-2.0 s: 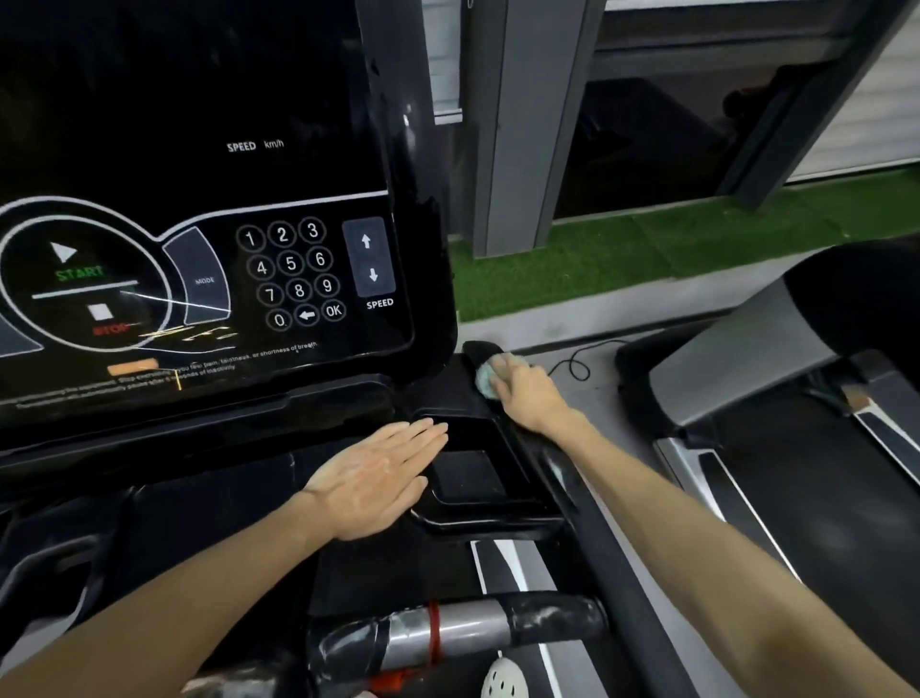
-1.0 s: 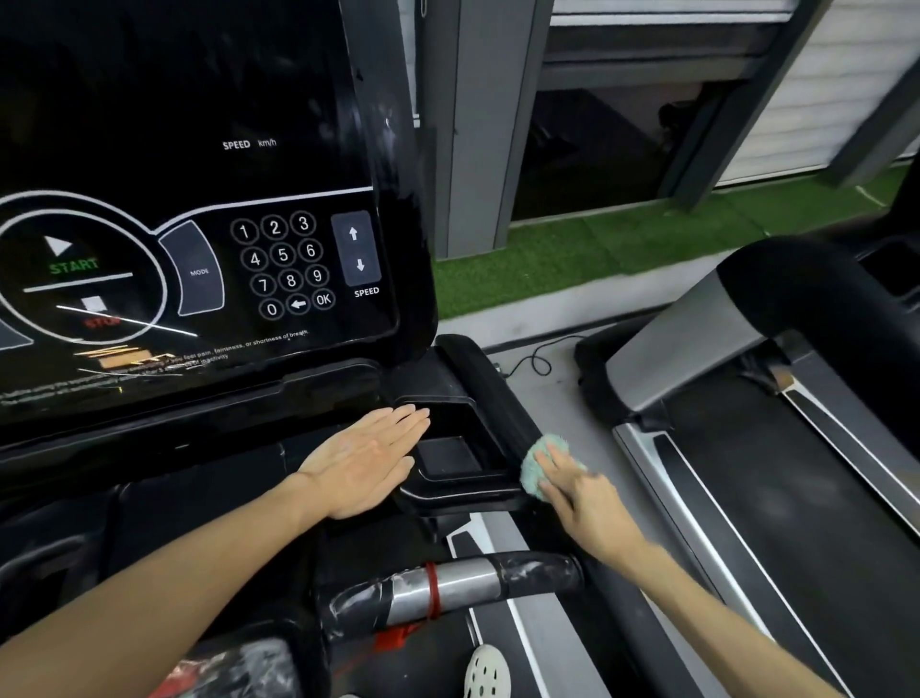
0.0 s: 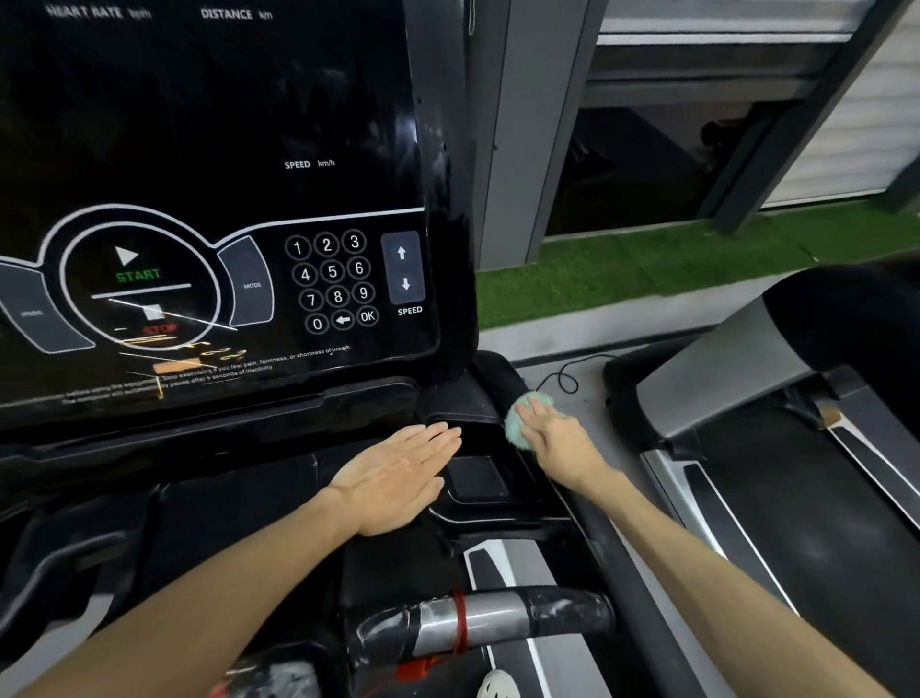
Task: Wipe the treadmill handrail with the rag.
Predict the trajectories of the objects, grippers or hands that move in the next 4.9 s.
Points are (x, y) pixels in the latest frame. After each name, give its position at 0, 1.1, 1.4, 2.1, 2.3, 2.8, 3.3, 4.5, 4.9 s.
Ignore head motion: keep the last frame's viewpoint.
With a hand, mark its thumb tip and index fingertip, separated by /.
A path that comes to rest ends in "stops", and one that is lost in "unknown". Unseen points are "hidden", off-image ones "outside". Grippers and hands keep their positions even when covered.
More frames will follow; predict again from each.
green cleaning rag: (525, 419) (571, 509) (459, 446) (335, 449) (292, 451) (59, 570) outside outside outside
left hand: (443, 475)/(460, 428) (450, 469)/(473, 432) (426, 422)/(442, 387) (318, 401)/(305, 366) (316, 469)/(275, 380) outside outside outside outside
right hand: (530, 428)/(521, 406) (593, 508)/(559, 529) (470, 423)/(443, 394) (374, 414)/(342, 406) (319, 426)/(283, 416) (184, 456)/(176, 385) outside outside (50, 546)/(6, 563)

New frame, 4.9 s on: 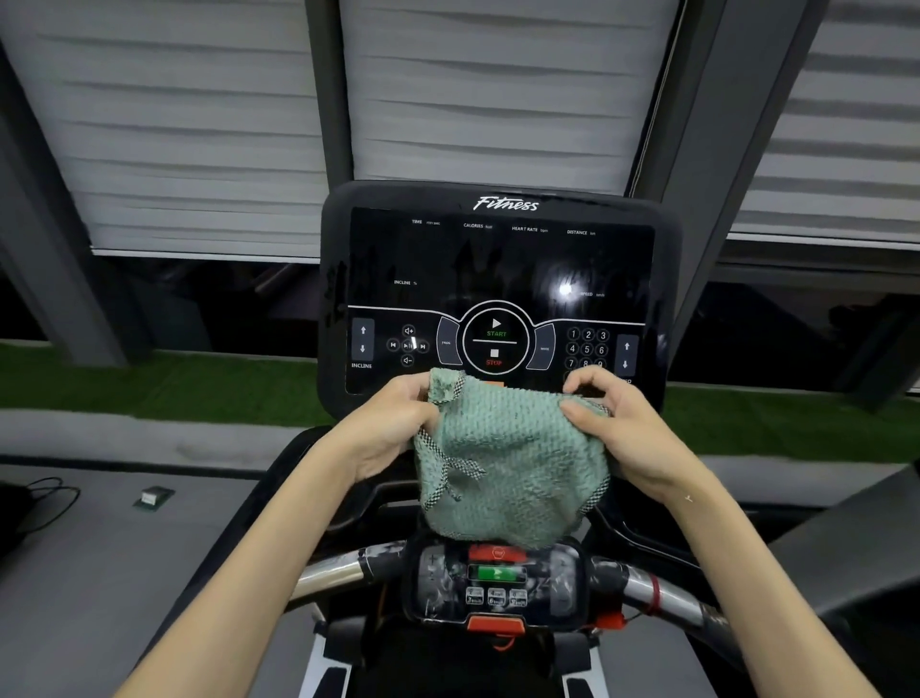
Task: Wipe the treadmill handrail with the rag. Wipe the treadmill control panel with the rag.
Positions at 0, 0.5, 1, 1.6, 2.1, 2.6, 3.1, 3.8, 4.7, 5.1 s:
green cleaning rag: (510, 461) (494, 444) (505, 422) (503, 438) (524, 427) (518, 443) (513, 435) (574, 455) (680, 486) (730, 531)
left hand: (431, 436)/(481, 398) (442, 413)/(488, 369) (468, 372)/(479, 354) (447, 385)/(450, 352) (433, 387)/(424, 401) (537, 367)/(526, 397) (489, 391)/(526, 390) (521, 448)/(545, 444) (657, 481)/(658, 455) (696, 542)/(706, 510)
right hand: (557, 406)/(560, 401) (590, 451)/(571, 380) (568, 441)/(562, 440) (569, 465)/(565, 424) (601, 425)/(599, 426) (530, 392)/(502, 406) (538, 430)/(511, 426) (609, 457)/(616, 454) (667, 505)/(676, 476) (740, 539)/(735, 507)

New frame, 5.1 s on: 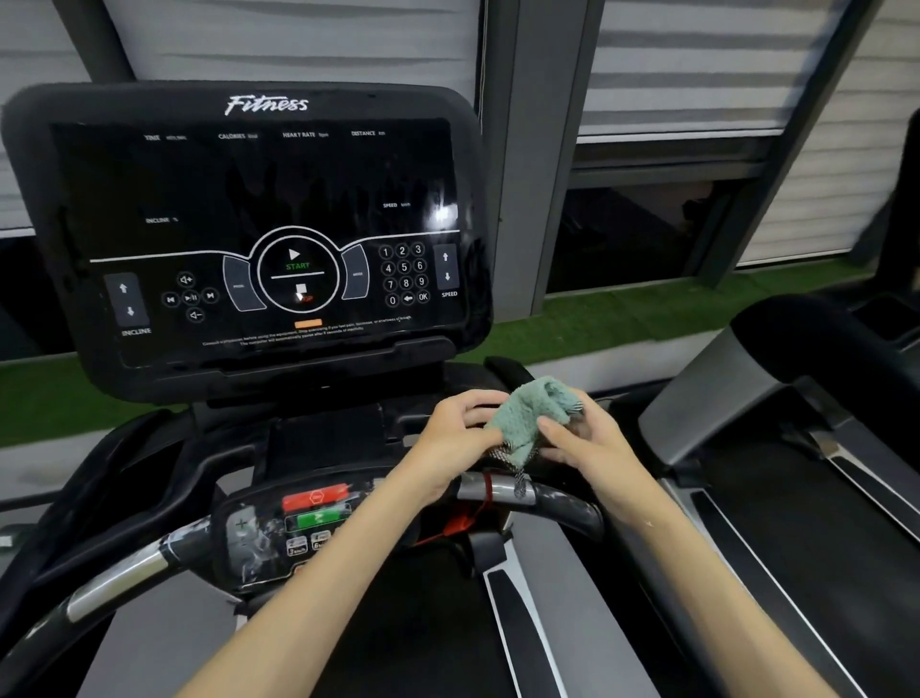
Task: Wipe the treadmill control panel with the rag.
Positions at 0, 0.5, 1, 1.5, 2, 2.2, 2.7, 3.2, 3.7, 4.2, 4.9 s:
green cleaning rag: (532, 416) (600, 494) (575, 507) (552, 494) (570, 501) (539, 485) (545, 486) (549, 492) (512, 485) (486, 473) (427, 463)
left hand: (505, 435)/(514, 403) (436, 452)/(422, 435) (430, 513)/(398, 453) (425, 563)/(397, 454) (425, 534)/(396, 450) (426, 532)/(395, 452) (423, 533)/(396, 454) (421, 535)/(398, 455) (423, 534)/(397, 454) (422, 534)/(396, 454) (417, 543)/(399, 456)
right hand: (537, 421)/(533, 393) (591, 476)/(600, 480) (588, 531)/(575, 480) (564, 514)/(557, 466) (584, 522)/(572, 481) (548, 511)/(543, 472) (553, 509)/(546, 471) (561, 510)/(551, 477) (519, 501)/(514, 459) (494, 491)/(481, 462) (434, 493)/(417, 464)

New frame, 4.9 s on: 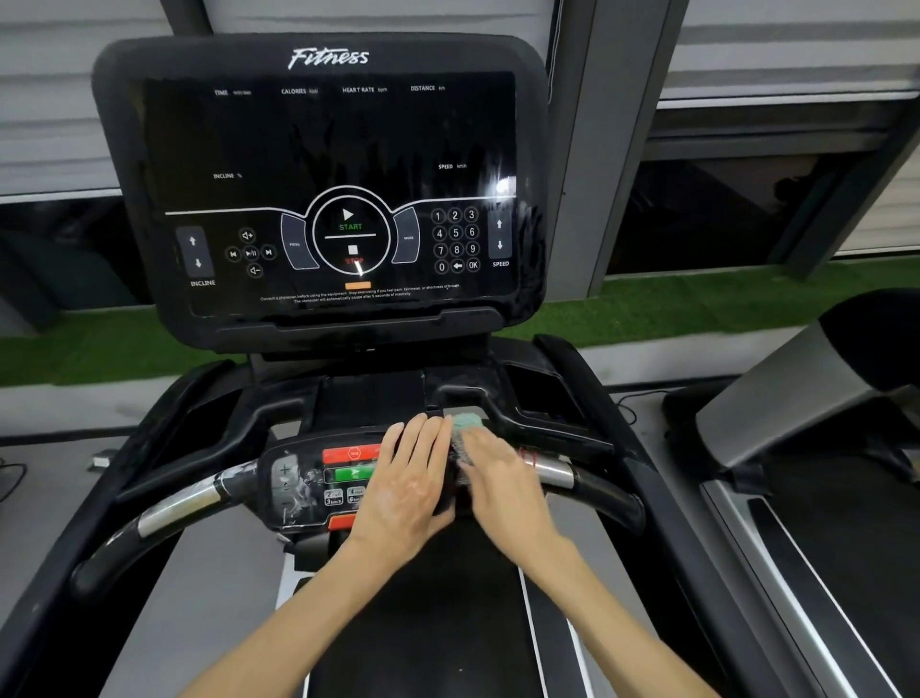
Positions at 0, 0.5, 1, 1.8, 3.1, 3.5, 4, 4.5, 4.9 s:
green cleaning rag: (464, 433) (467, 435) (462, 439) (494, 473) (454, 447) (486, 473) (463, 470) (475, 456) (479, 463)
left hand: (449, 509)/(438, 423) (451, 514)/(437, 423) (448, 524)/(410, 421) (449, 518)/(410, 426) stops
right hand: (469, 463)/(454, 432) (462, 484)/(461, 442) (470, 467)/(459, 418) (508, 482)/(499, 432) (464, 492)/(452, 430) (498, 464)/(476, 424) (472, 467)/(457, 429) (501, 492)/(471, 448) (496, 486)/(477, 443)

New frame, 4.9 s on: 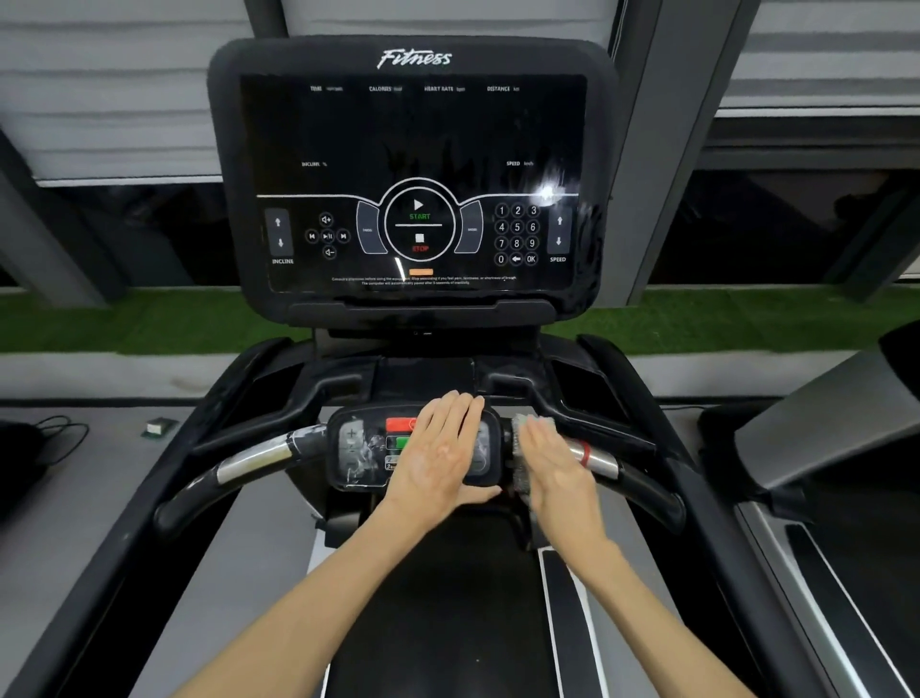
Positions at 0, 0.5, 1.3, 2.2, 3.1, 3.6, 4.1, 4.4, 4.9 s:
green cleaning rag: (528, 446) (551, 454) (439, 392) (498, 415) (503, 458) (496, 433) (496, 443) (497, 472) (482, 444)
left hand: (496, 500)/(467, 408) (499, 481)/(476, 385) (434, 354)/(430, 346) (374, 410)/(370, 368) (378, 497)/(353, 401) stops
right hand: (542, 470)/(527, 427) (569, 429)/(557, 399) (430, 402)/(433, 388) (490, 417)/(499, 393) (513, 509)/(497, 448) (515, 484)/(492, 423) (517, 487)/(497, 435) (523, 538)/(497, 469) (517, 510)/(501, 446)

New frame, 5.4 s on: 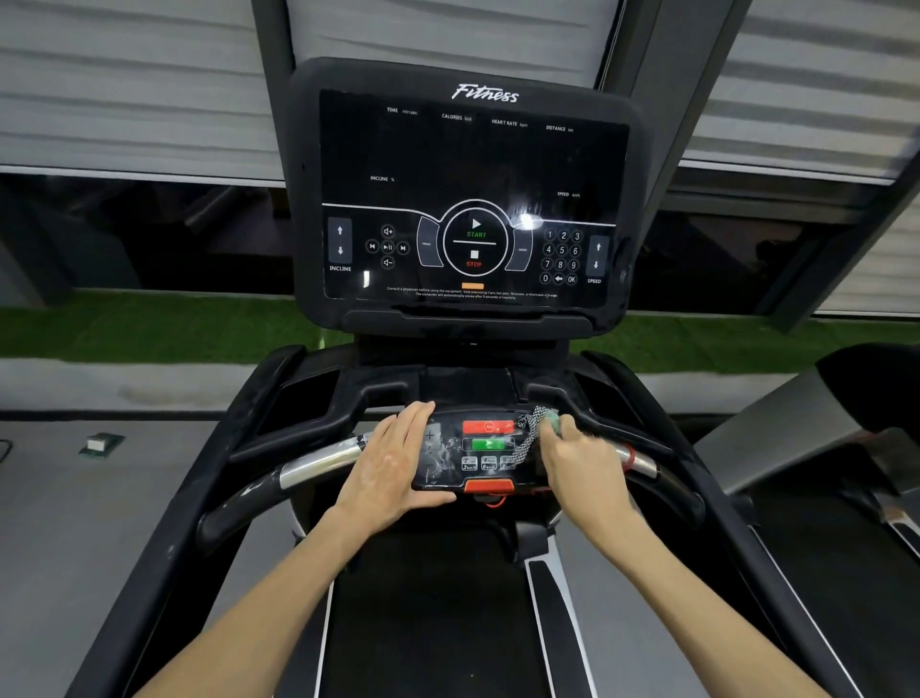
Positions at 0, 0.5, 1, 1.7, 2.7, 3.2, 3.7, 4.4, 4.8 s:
green cleaning rag: (538, 430) (537, 430) (532, 425) (528, 449) (505, 429) (502, 427) (498, 428) (484, 445) (478, 428)
right hand: (569, 469)/(560, 443) (567, 447)/(548, 423) (561, 445)/(544, 422) (556, 487)/(535, 451) (539, 453)/(520, 425) (532, 453)/(515, 432) (504, 437)/(500, 425) (502, 467)/(484, 446) (496, 447)/(483, 427)

